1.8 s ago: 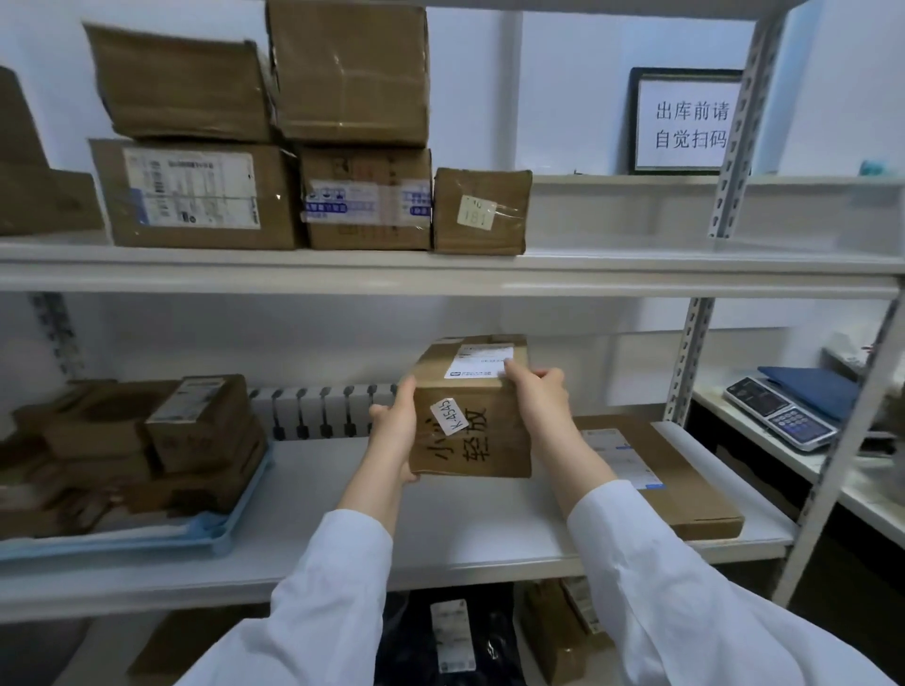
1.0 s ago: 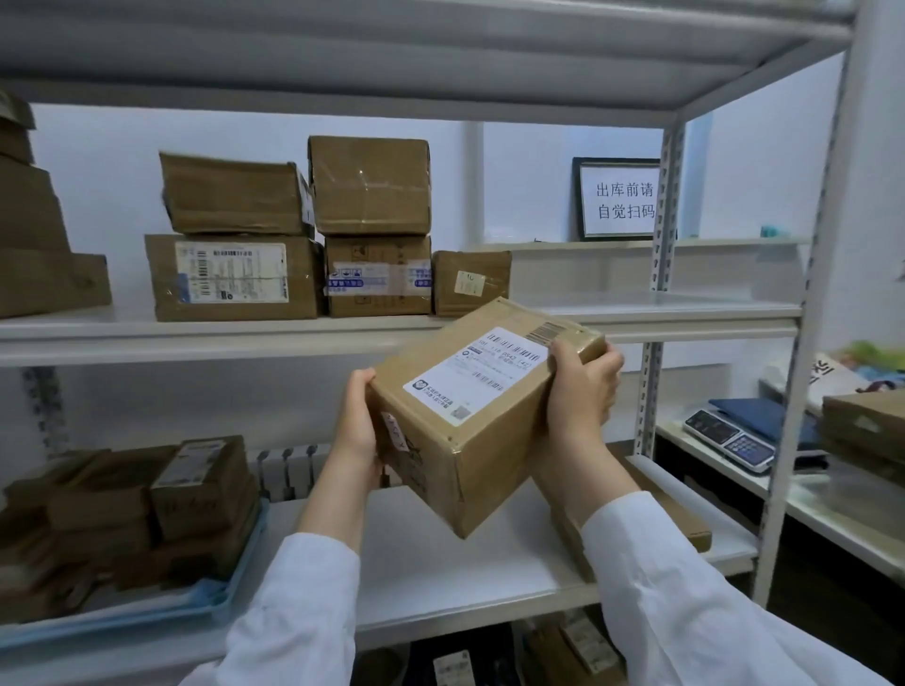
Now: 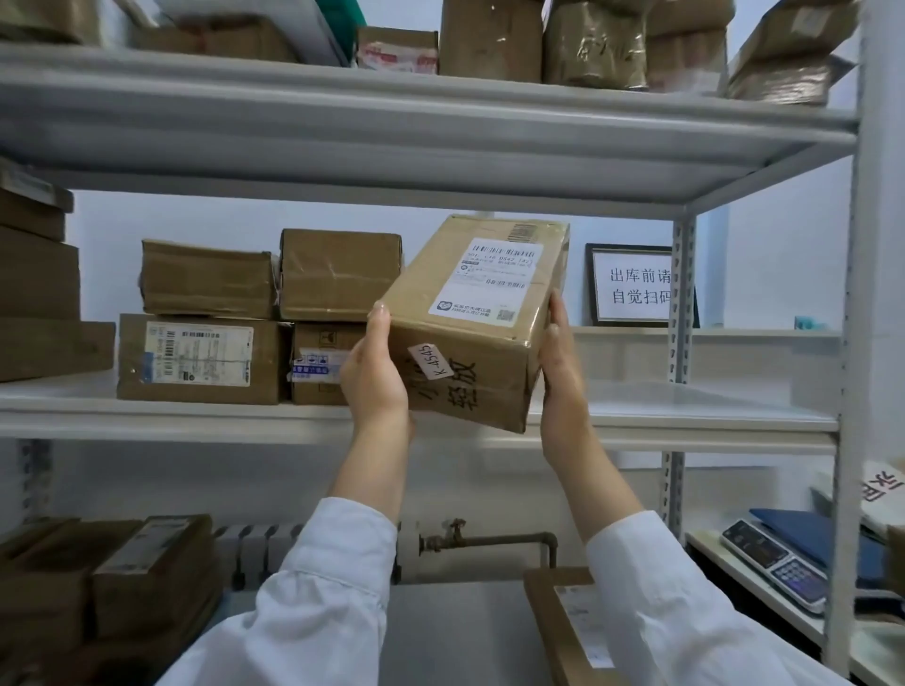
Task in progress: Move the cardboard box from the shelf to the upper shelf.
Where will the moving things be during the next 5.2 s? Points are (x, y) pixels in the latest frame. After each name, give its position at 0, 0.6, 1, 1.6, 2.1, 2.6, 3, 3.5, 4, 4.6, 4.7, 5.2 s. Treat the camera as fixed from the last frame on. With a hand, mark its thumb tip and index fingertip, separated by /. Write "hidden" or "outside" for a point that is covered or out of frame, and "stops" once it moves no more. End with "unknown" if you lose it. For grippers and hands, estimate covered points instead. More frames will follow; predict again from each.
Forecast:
cardboard box with large Chinese characters: (474, 320) (479, 294) (467, 279) (460, 298) stops
wide flat cardboard box: (573, 625) (573, 625) (573, 625) (573, 625) (573, 625) (573, 625) (573, 625) (573, 625) (573, 625) (629, 640) (627, 641) (626, 626)
left hand: (388, 302)/(410, 317) (415, 265)/(400, 263) (412, 277)/(405, 266) (409, 305)/(396, 313) (425, 319)/(397, 334) (420, 322)/(391, 316) (422, 340)/(387, 343) (421, 432)/(420, 421) (508, 531)/(516, 528) (583, 662)/(566, 676) (591, 676)/outside (578, 648)/(566, 655)
right hand: (530, 319)/(543, 292) (523, 295)/(546, 273) (516, 285)/(507, 275) (504, 308)/(512, 286) (504, 313)/(505, 298) (508, 321)/(523, 309) (513, 344)/(528, 334) (545, 429)/(533, 438) (585, 522)/(577, 527) (657, 635)/(668, 627) (665, 646)/(678, 638) (694, 650)/(698, 650)

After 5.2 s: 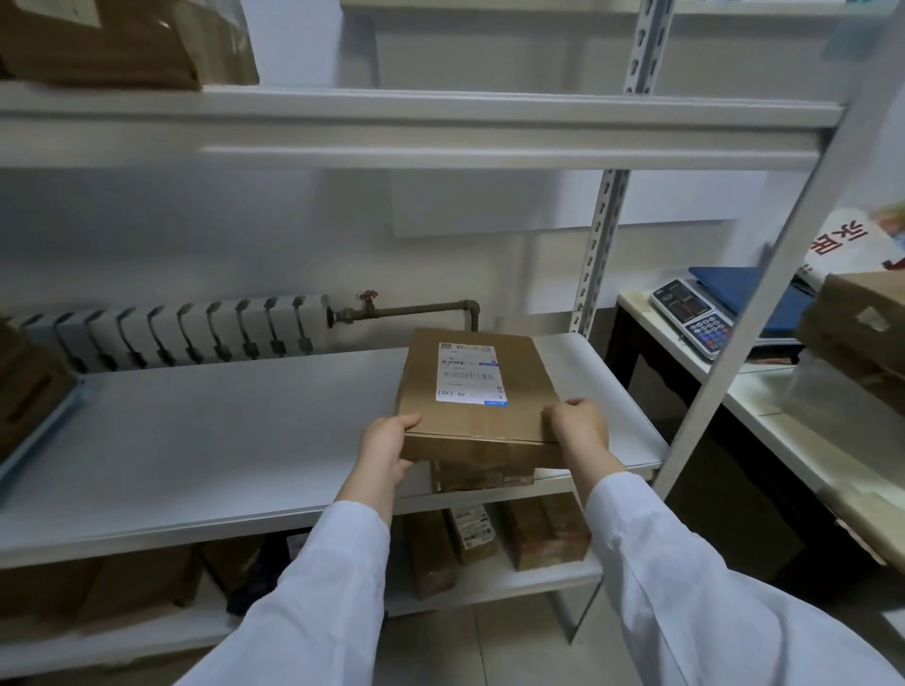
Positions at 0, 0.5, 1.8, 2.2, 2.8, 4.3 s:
wide flat cardboard box: (478, 393) (418, 385) (13, 375) hidden hidden (364, 10)
left hand: (422, 416)/(416, 419) (321, 372)/(313, 373) outside outside unknown
right hand: (552, 410)/(557, 410) (506, 367)/(504, 368) (491, 254)/(482, 274) (515, 178)/(501, 187) unknown

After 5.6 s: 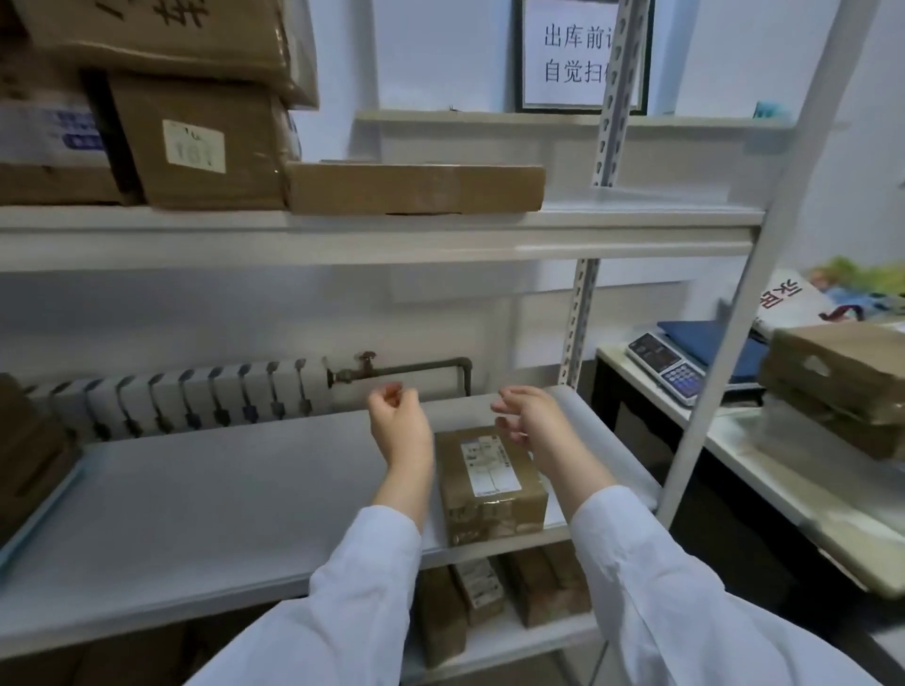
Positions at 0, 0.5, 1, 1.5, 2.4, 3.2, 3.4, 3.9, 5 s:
small taped cardboard box with shipping label: (489, 482) (490, 478) (496, 475) (464, 411) (385, 354) (431, 99) (416, 36) (417, 80) (406, 104)
left hand: (406, 390)/(401, 385) (453, 456)/(442, 467) (472, 442)/(448, 452) (396, 382)/(401, 389) (206, 244)/(250, 274) (303, 40)/(242, 65) outside/(274, 78) (368, 73)/(304, 88) (300, 134)/(288, 138)
right hand: (503, 394)/(498, 393) (510, 452)/(512, 463) (520, 440)/(524, 451) (525, 343)/(520, 362) (482, 303)/(468, 327) (611, 62)/(590, 71) (540, 90)/(533, 55) (478, 123)/(496, 61) (461, 132)/(487, 105)

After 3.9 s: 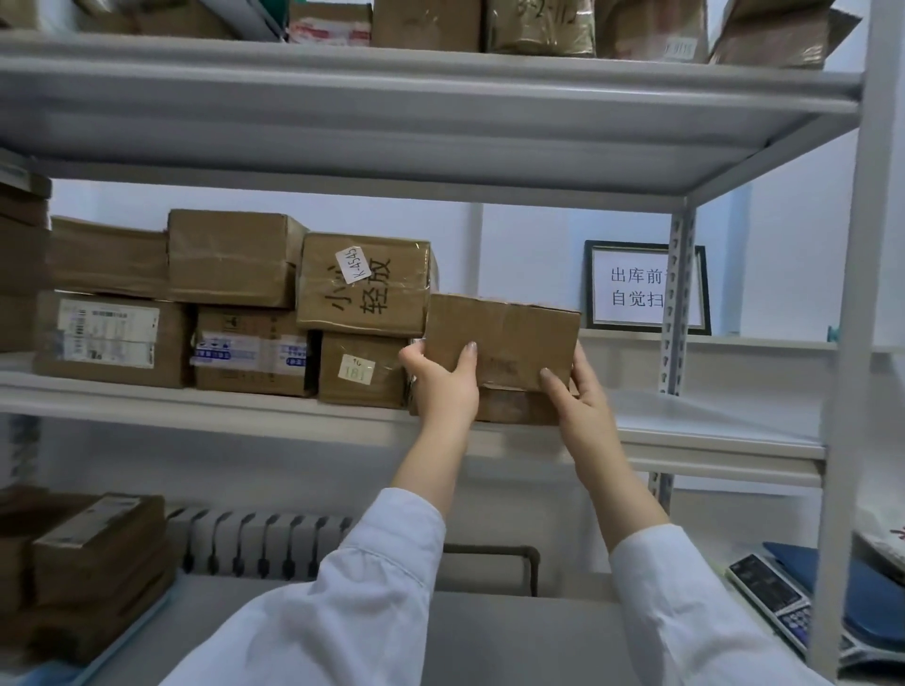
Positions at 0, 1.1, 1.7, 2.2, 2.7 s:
small taped cardboard box with shipping label: (501, 344) (492, 351) (488, 349) (481, 350) (481, 350)
left hand: (470, 340)/(430, 343) (421, 365)/(412, 365) (370, 364)/(341, 357) (327, 342)/(291, 318) (322, 360)/(291, 313)
right hand: (540, 371)/(555, 332) (530, 369)/(551, 349) (507, 362)/(551, 332) (409, 350)/(416, 313) (404, 359)/(423, 313)

